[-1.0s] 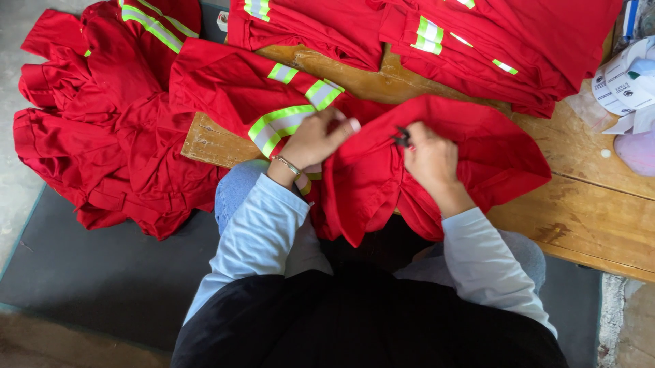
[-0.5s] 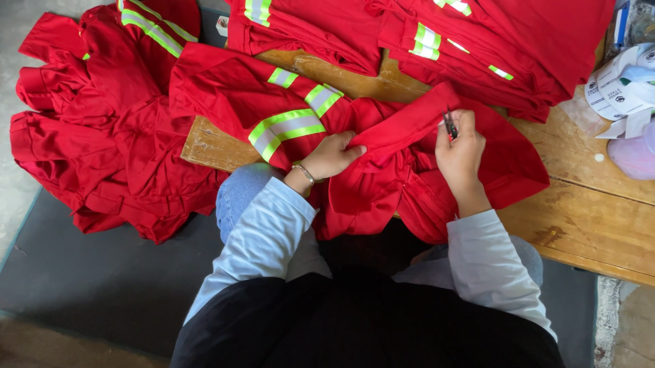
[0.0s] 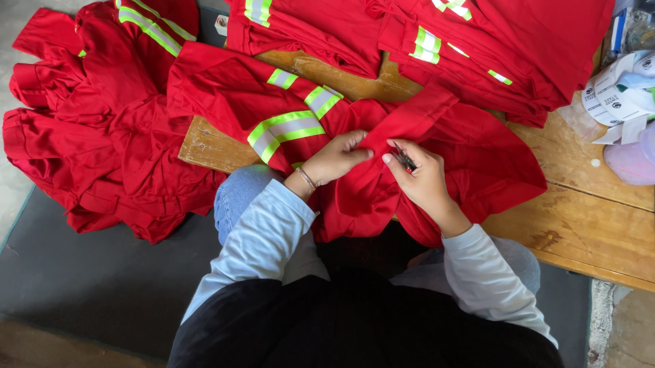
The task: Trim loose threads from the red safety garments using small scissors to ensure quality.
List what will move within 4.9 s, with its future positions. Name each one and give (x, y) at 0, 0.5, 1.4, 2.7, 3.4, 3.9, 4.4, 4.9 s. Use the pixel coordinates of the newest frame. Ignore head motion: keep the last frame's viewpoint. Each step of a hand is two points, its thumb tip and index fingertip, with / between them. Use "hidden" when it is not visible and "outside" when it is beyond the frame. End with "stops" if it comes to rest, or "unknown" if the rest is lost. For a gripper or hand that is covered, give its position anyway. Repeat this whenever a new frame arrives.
small black thread scissors: (404, 159) (405, 161) (394, 191) (392, 172) (410, 192) (393, 178) (395, 179) (427, 185)
left hand: (374, 152)/(382, 143) (376, 156)/(383, 148) (363, 139)/(368, 132) (347, 134)/(346, 120) (373, 165)/(377, 132) (378, 170)/(381, 135) (378, 171)/(384, 136) (367, 177)/(386, 134)
right hand: (386, 155)/(388, 141) (392, 166)/(392, 168) (386, 202)/(398, 205) (402, 167)/(401, 167) (401, 196)/(409, 174) (383, 185)/(399, 174) (386, 184)/(397, 177) (396, 182)/(417, 158)

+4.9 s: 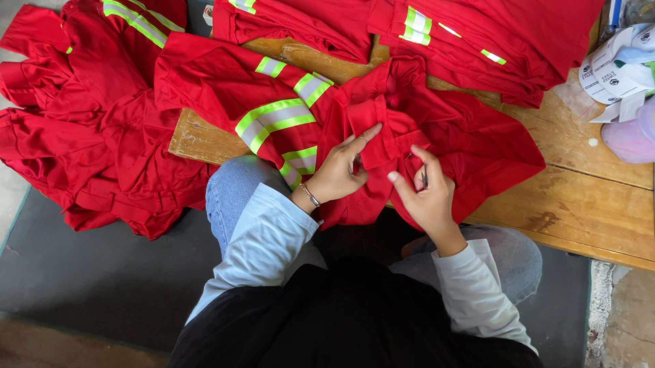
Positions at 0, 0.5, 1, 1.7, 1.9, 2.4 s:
small black thread scissors: (424, 177) (421, 157) (403, 162) (413, 175) (402, 181) (414, 168)
left hand: (363, 170)/(380, 125) (381, 158)/(386, 154) (374, 150)/(382, 142) (371, 154)/(379, 145) (371, 155)/(380, 146) (383, 171)/(391, 166)
right hand: (393, 174)/(413, 149) (403, 152)/(405, 153) (401, 171)/(410, 143) (394, 169)/(397, 166) stops

